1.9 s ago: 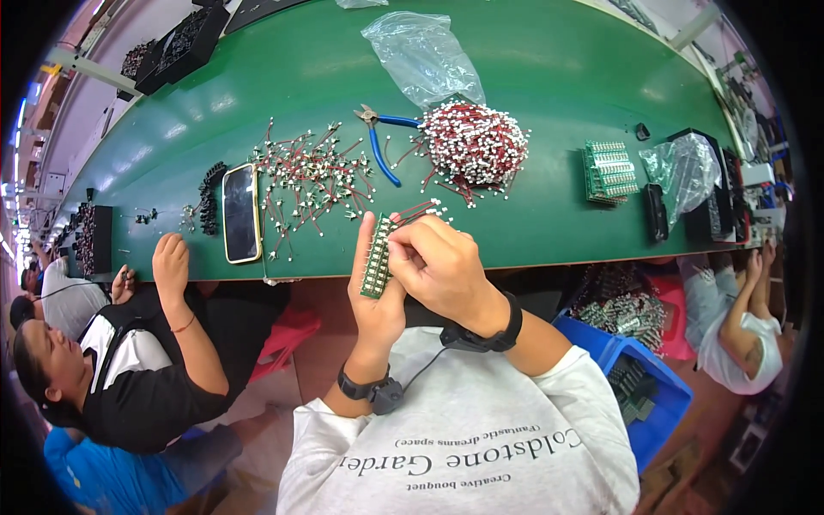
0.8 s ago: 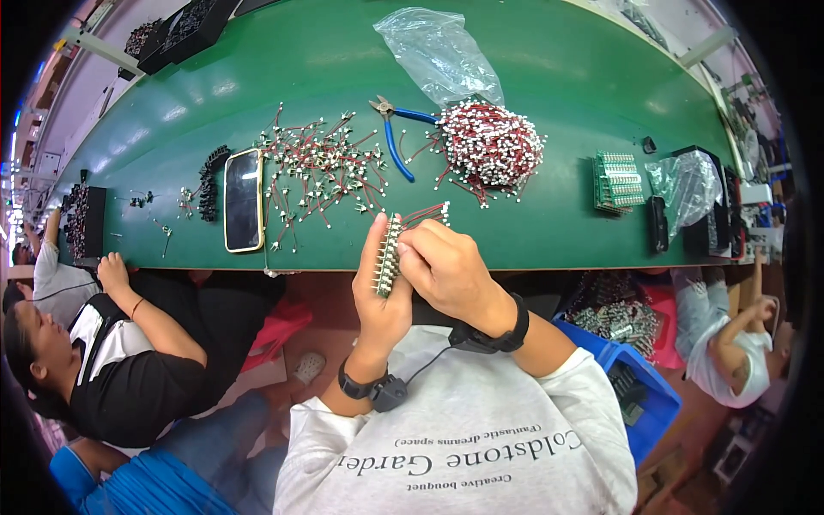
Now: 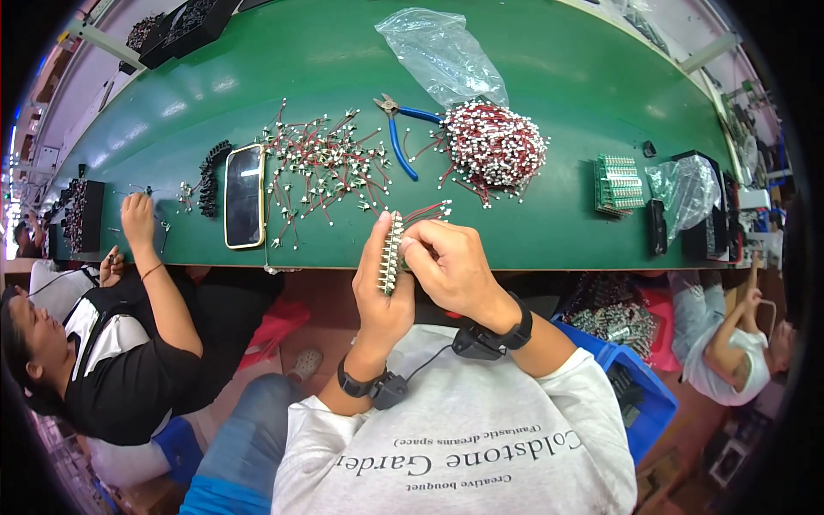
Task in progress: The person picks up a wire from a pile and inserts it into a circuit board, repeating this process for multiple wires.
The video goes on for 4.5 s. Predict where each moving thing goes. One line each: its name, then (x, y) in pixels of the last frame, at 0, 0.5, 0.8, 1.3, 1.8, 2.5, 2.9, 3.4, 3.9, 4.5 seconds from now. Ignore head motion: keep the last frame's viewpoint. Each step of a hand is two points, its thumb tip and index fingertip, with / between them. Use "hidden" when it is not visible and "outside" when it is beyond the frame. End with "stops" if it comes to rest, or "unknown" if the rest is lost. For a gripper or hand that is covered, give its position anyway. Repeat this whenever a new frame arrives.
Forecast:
green circuit board panel: (390, 254) (389, 256) (343, 253) (339, 251) (362, 246) (373, 247) (366, 248) (339, 256) (349, 252) (356, 245)
red wire with white connectors: hidden hidden hidden (418, 137) (379, 223) (386, 223) (376, 215) hidden hidden hidden
left hand: (406, 259)/(384, 216) (392, 277)/(384, 221) (356, 270)/(328, 219) (351, 263)/(317, 213) (378, 257)/(345, 207) (383, 262)/(356, 209) (374, 267)/(353, 220) (349, 266)/(327, 225) (359, 263)/(339, 220) (376, 258)/(351, 216)
right hand: (409, 244)/(408, 243) (402, 240)/(406, 239) (422, 167)/(418, 162) (420, 144)/(417, 141) (380, 236)/(384, 230) (391, 237)/(392, 230) (379, 227)/(385, 219) (418, 133)/(420, 129) (414, 135)/(413, 129) (386, 238)/(388, 230)

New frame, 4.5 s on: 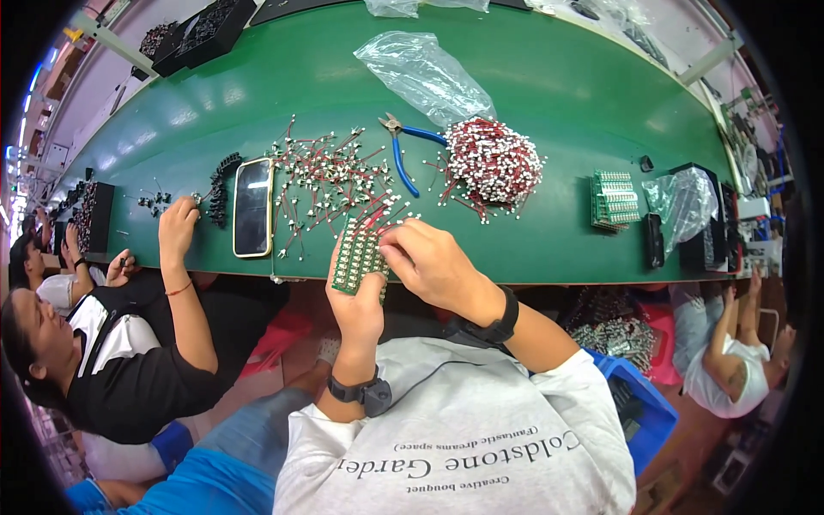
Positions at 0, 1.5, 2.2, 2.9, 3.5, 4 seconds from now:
green circuit board panel: (359, 257) (356, 258) (328, 268) (333, 267) (351, 251) (369, 257)
red wire with white connectors: hidden hidden hidden hidden (394, 242) (407, 231)
left hand: (378, 270)/(355, 230) (369, 275)/(353, 229) (341, 280)/(319, 240) (347, 282)/(327, 241) (368, 269)/(346, 221) (389, 273)/(360, 228)
right hand: (387, 251)/(389, 244) (377, 240)/(379, 233) (426, 160)/(420, 160) (415, 164)/(419, 157) (406, 245)/(401, 239) (398, 251)/(404, 244)

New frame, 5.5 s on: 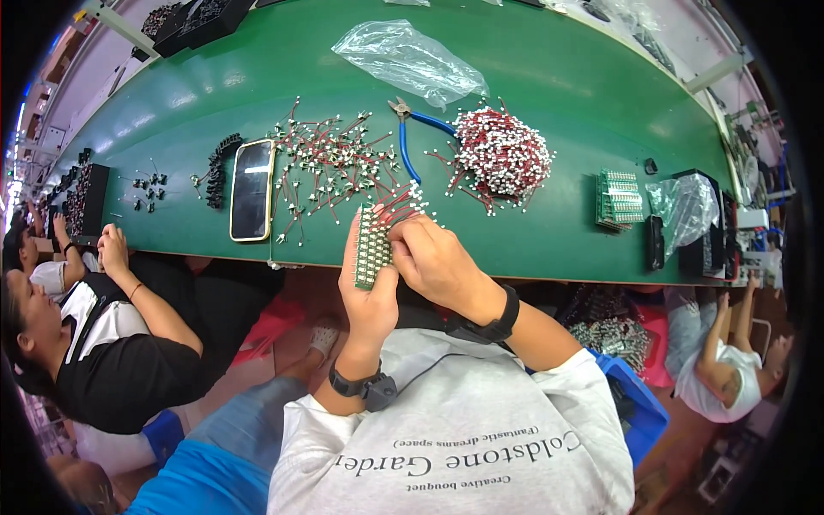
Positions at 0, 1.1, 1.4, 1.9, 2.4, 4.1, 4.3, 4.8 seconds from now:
green circuit board panel: (373, 246) (363, 252) (320, 248) (353, 250) (364, 251) (385, 227) (390, 229) (393, 235)
red wire with white connectors: hidden hidden (413, 245) (392, 241) (399, 236) hidden hidden hidden
red wire with white connectors: hidden hidden hidden hidden hidden (427, 196) (405, 224) (406, 227)
left hand: (388, 265)/(361, 213) (373, 272)/(352, 219) (337, 266)/(313, 214) (370, 269)/(353, 223) (380, 267)/(353, 216) (398, 242)/(372, 196) (412, 238)/(383, 195) (417, 238)/(382, 193)
right hand: (398, 245)/(399, 236) (401, 230)/(404, 213) (426, 248)/(419, 236) (401, 247)/(405, 241) (405, 248)/(406, 241) (439, 184)/(437, 181) (409, 226)/(415, 219) (409, 233)/(413, 224)

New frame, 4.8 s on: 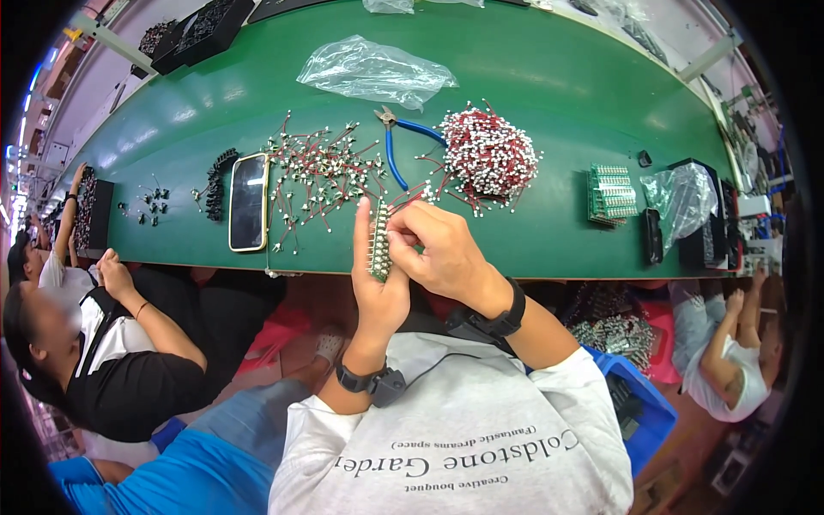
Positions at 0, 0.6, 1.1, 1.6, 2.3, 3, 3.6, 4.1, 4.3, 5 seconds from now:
green circuit board panel: (380, 241) (382, 243) (385, 251) (356, 240) (374, 248) (375, 249) (337, 249) (347, 249) (368, 234) (377, 242)
red wire with white connectors: hidden hidden hidden (408, 247) (386, 241) (382, 245) hidden hidden hidden hidden
red wire with white connectors: hidden hidden hidden hidden hidden hidden hidden (406, 137) (424, 170) (386, 242)
left hand: (403, 243)/(368, 201) (397, 250)/(374, 205) (394, 266)/(379, 212) (371, 253)/(337, 199) (388, 254)/(359, 211) (390, 254)/(363, 214) (350, 266)/(318, 216) (358, 262)/(326, 210) (379, 250)/(350, 197) (399, 246)/(367, 206)
right hand: (393, 238)/(397, 229) (391, 236)/(394, 229) (396, 237)/(402, 233) (416, 242)/(403, 242) (392, 246)/(394, 241) (387, 259)/(388, 253) (438, 167)/(436, 162) (412, 139)/(410, 135) (433, 169)/(428, 160) (390, 251)/(395, 243)

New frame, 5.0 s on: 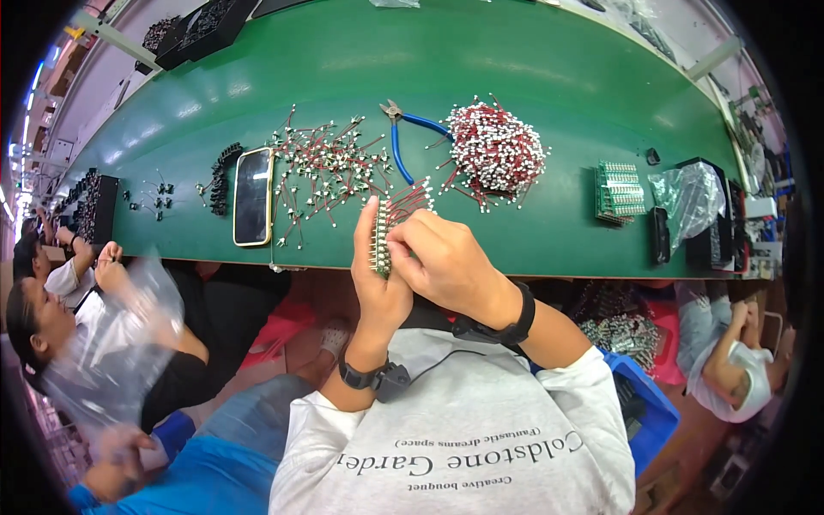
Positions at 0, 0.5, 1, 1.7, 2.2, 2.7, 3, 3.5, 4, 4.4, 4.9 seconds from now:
green circuit board panel: (381, 237) (378, 244) (350, 247) (368, 238) (370, 241) (373, 242) (372, 245) (351, 247) (361, 239) (377, 232) (380, 235)
red wire with white connectors: hidden hidden (421, 140) (381, 241) (381, 243) (383, 242) (379, 245) hidden hidden hidden hidden
red wire with white connectors: hidden hidden hidden hidden hidden hidden hidden hidden (398, 215) (393, 251) (391, 247)
left hand: (404, 241)/(372, 200) (391, 257)/(375, 211) (362, 260)/(333, 213) (386, 240)/(352, 202) (390, 239)/(359, 203) (389, 247)/(359, 208) (380, 254)/(365, 213) (362, 265)/(337, 214) (372, 256)/(344, 205) (394, 244)/(363, 199) (403, 241)/(366, 200)
right hand: (394, 246)/(399, 239) (393, 242)/(393, 235) (429, 137)/(427, 135) (385, 250)/(387, 242) (387, 252)/(388, 245) (389, 260)/(389, 255) (382, 255)/(387, 251) (447, 164)/(444, 159) (405, 216)/(403, 207) (397, 255)/(403, 248) (400, 257)/(397, 248)

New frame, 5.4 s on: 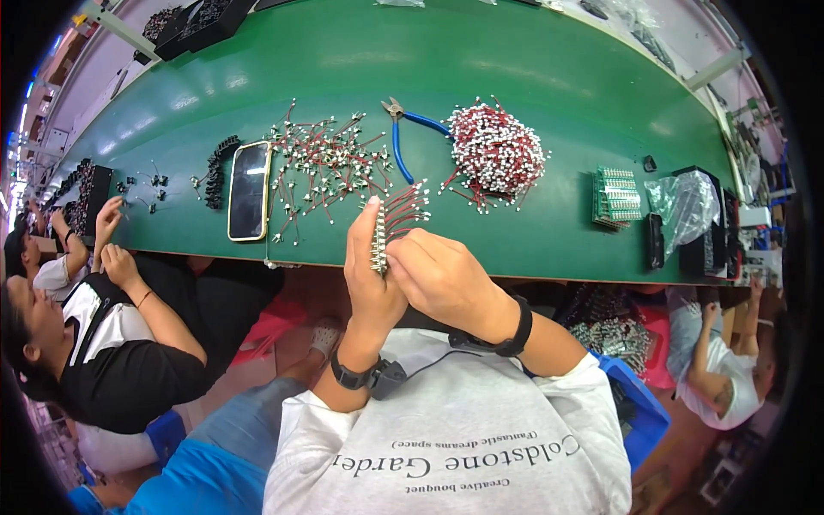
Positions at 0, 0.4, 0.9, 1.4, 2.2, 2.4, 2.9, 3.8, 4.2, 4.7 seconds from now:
green circuit board panel: (380, 237) (353, 252) (340, 245) (369, 240) (377, 239) (378, 240) (377, 244) (343, 243) (365, 246) (379, 246)
red wire with white connectors: hidden hidden (406, 206) (379, 262) (387, 266) (386, 267) (381, 265) hidden hidden hidden
red wire with white connectors: hidden hidden hidden hidden hidden hidden hidden (452, 188) (440, 185) (406, 227)
left hand: (397, 243)/(372, 200) (363, 261)/(342, 219) (353, 261)/(323, 212) (397, 243)/(353, 205) (407, 249)/(363, 203) (408, 250)/(366, 205) (399, 251)/(370, 210) (358, 252)/(322, 205) (377, 258)/(351, 201) (392, 255)/(378, 208)
right hand: (395, 263)/(397, 258) (391, 235)/(397, 230) (406, 216)/(412, 210) (391, 272)/(385, 259) (393, 272)/(392, 263) (392, 270)/(393, 262) (387, 266)/(390, 259) (461, 194)/(463, 190) (448, 183)/(451, 177) (408, 238)/(410, 229)

